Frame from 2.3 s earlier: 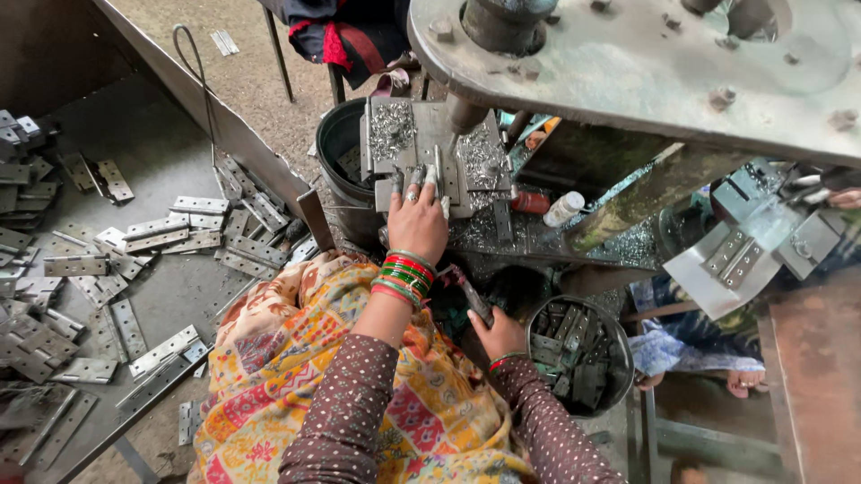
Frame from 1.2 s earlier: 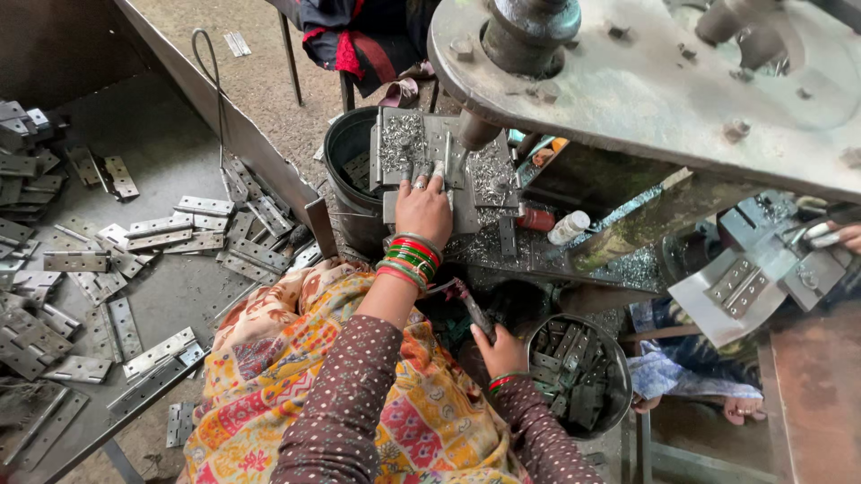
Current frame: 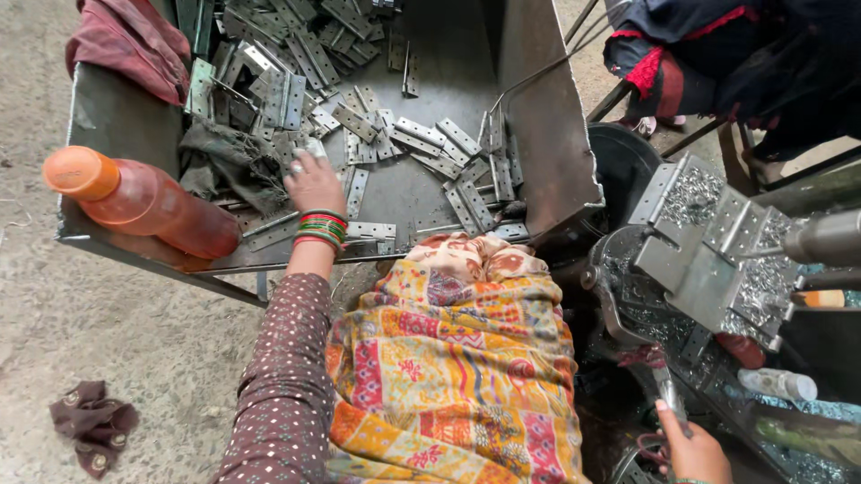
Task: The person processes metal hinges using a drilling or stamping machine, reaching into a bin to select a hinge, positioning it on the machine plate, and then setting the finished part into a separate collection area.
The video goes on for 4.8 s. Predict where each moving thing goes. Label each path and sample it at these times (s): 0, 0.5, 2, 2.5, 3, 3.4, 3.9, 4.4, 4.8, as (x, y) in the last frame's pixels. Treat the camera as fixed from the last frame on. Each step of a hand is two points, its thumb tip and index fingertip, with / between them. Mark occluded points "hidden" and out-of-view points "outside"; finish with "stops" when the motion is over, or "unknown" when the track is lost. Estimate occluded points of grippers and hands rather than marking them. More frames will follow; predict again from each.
metal machine lever handle: (669, 394) (664, 390) (675, 405) (663, 404) (647, 402) (648, 398) (647, 402) (658, 401) (666, 404)
steel hinge: (733, 226) (733, 226) (733, 226) (733, 226) (746, 218) (757, 204) hidden hidden hidden
steel hinge: (309, 152) (308, 154) (734, 290) (736, 280) (744, 279) (756, 258) (752, 250) (773, 237) (765, 245)
left hand: (328, 170)/(313, 147) (307, 168)/(300, 166) (715, 323)/(706, 309) (716, 312)/(705, 300) (717, 315)/(703, 308) (729, 294)/(712, 286) (722, 279)/(710, 278) (733, 271)/(720, 271) (726, 286)/(712, 287)
right hand: (661, 406)/(662, 438) (654, 399)/(656, 431) (667, 415)/(674, 443) (658, 412)/(658, 438) (638, 410)/(643, 429) (639, 407)/(637, 427) (639, 411)/(637, 430) (649, 412)/(652, 438) (659, 414)/(660, 442)

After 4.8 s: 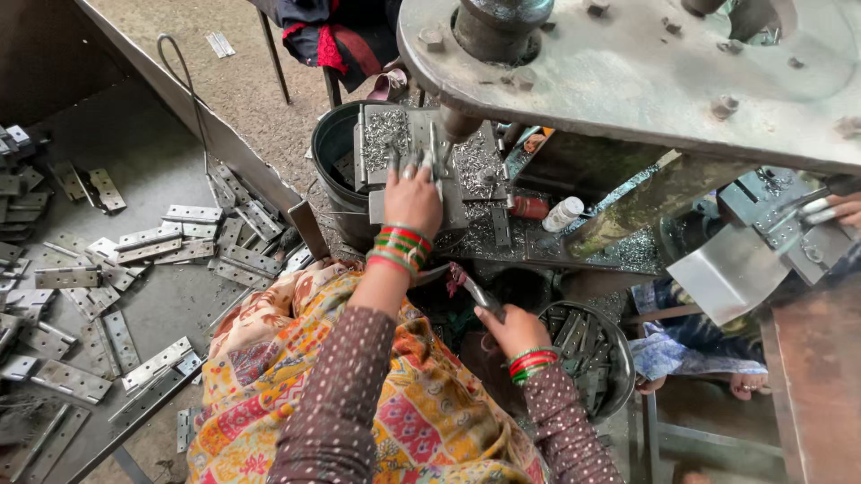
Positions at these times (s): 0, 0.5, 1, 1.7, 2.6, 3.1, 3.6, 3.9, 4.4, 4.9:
metal machine lever handle: (483, 297) (485, 295) (487, 297) (474, 305) (481, 295) (484, 297) (473, 300) (474, 303) (492, 291) (501, 288)
steel hinge: (432, 144) (442, 223) (431, 200) (435, 174) (430, 147) (431, 145) (420, 136) (420, 135) (431, 137) (431, 137)
steel hinge: hidden hidden hidden hidden hidden hidden hidden hidden (17, 314) (44, 289)
left hand: (434, 191)/(432, 196) (445, 241)/(447, 224) (432, 226)/(413, 213) (436, 207)/(429, 198) (433, 189)/(432, 188) (431, 202)/(428, 201) (422, 193)/(421, 193) (430, 200)/(428, 202) (205, 296)/(199, 284) (106, 297)/(97, 292)
right hand: (479, 310)/(502, 326) (478, 305)/(505, 322) (480, 311)/(506, 325) (470, 314)/(487, 322) (480, 314)/(505, 328) (480, 313)/(503, 327) (468, 313)/(490, 325) (469, 318)/(485, 323) (488, 306)/(509, 328) (497, 301)/(518, 323)

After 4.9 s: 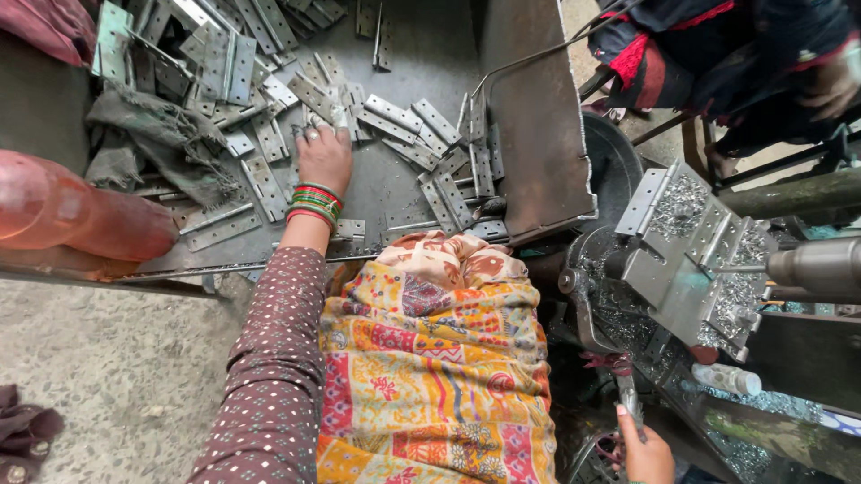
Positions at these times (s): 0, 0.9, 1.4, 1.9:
steel hinge: (320, 105) (691, 330) (773, 359) (768, 324)
left hand: (337, 140)/(333, 130) (626, 312)/(628, 285) (679, 365)/(673, 341) (688, 329)/(685, 307)

